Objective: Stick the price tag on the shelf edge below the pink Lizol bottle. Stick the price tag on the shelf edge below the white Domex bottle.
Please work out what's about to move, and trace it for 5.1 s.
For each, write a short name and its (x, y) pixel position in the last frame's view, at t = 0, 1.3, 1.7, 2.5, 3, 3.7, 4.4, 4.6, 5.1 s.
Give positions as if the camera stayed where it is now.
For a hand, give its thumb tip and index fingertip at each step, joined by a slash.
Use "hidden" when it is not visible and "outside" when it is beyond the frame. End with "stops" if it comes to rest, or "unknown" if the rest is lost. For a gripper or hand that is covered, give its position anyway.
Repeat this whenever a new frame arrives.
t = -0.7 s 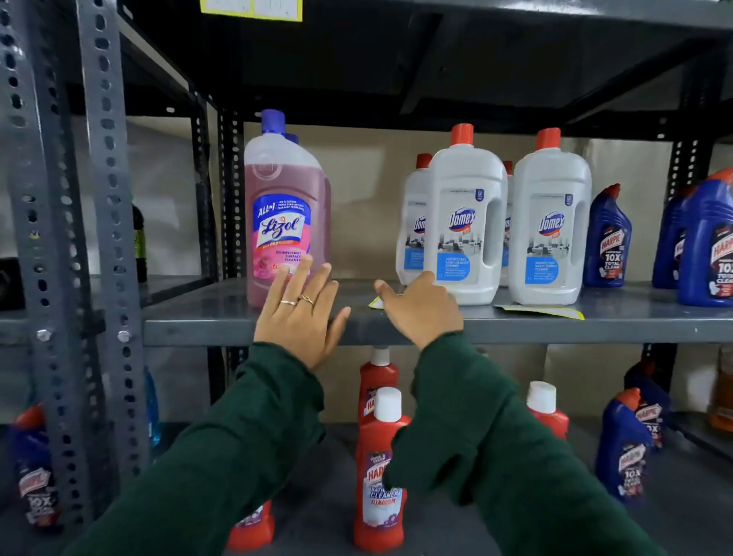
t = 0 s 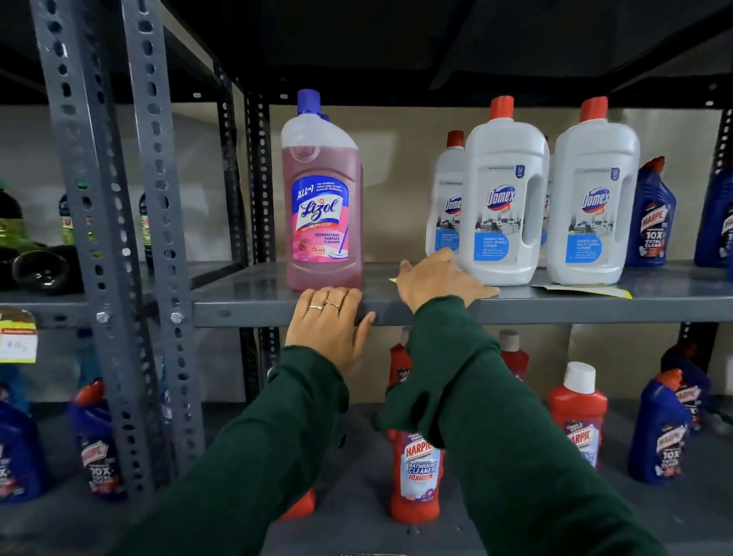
yellow price tag marked 150/75: (394, 280) (354, 337) (342, 350) (334, 331) stops
yellow price tag marked 200/160: (584, 290) (584, 290) (584, 290) (584, 290) (584, 290) (584, 290) (554, 291) (568, 287) (590, 322)
left hand: (367, 311)/(347, 299) (335, 309)/(334, 307) (326, 323)/(320, 329) (322, 303)/(312, 313) (322, 295)/(321, 294) (268, 301)/(288, 286) (531, 297)/(515, 310) (531, 294)/(511, 304) (573, 299)/(560, 297)
right hand: (411, 272)/(448, 264) (369, 316)/(361, 306) (363, 325)/(366, 331) (354, 302)/(356, 311) (338, 302)/(367, 294) (393, 299)/(382, 289) (582, 285)/(603, 274) (599, 276)/(608, 262) (618, 299)/(608, 289)

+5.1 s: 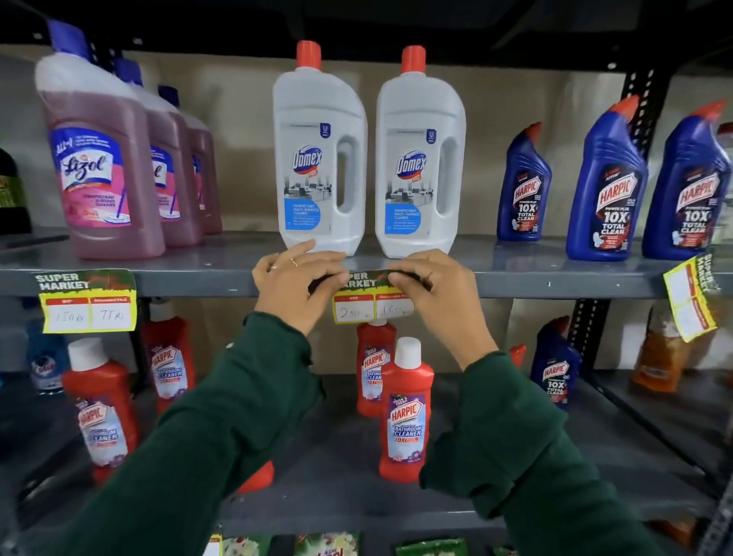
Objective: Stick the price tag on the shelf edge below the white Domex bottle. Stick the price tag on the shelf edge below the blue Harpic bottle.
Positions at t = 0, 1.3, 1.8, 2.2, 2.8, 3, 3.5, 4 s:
yellow price tag marked 200/160: (373, 297) (370, 298) (373, 298) (373, 294) (355, 296) stops
yellow price tag marked 120/100: (691, 297) (691, 297) (691, 297) (691, 297) (709, 273) (686, 295) (714, 307) (686, 318)
left hand: (344, 272)/(347, 270) (348, 262)/(347, 249) (345, 266)/(345, 269) (321, 266)/(338, 250) (604, 261)/(574, 258) (641, 278)/(609, 272) (644, 264)/(620, 258) (663, 295)/(642, 299)
right hand: (395, 273)/(389, 262) (380, 264)/(400, 249) (392, 264)/(394, 269) (421, 274)/(409, 256) (691, 274)/(693, 245) (706, 288)/outside (727, 294)/(729, 295) (701, 297)/(702, 296)

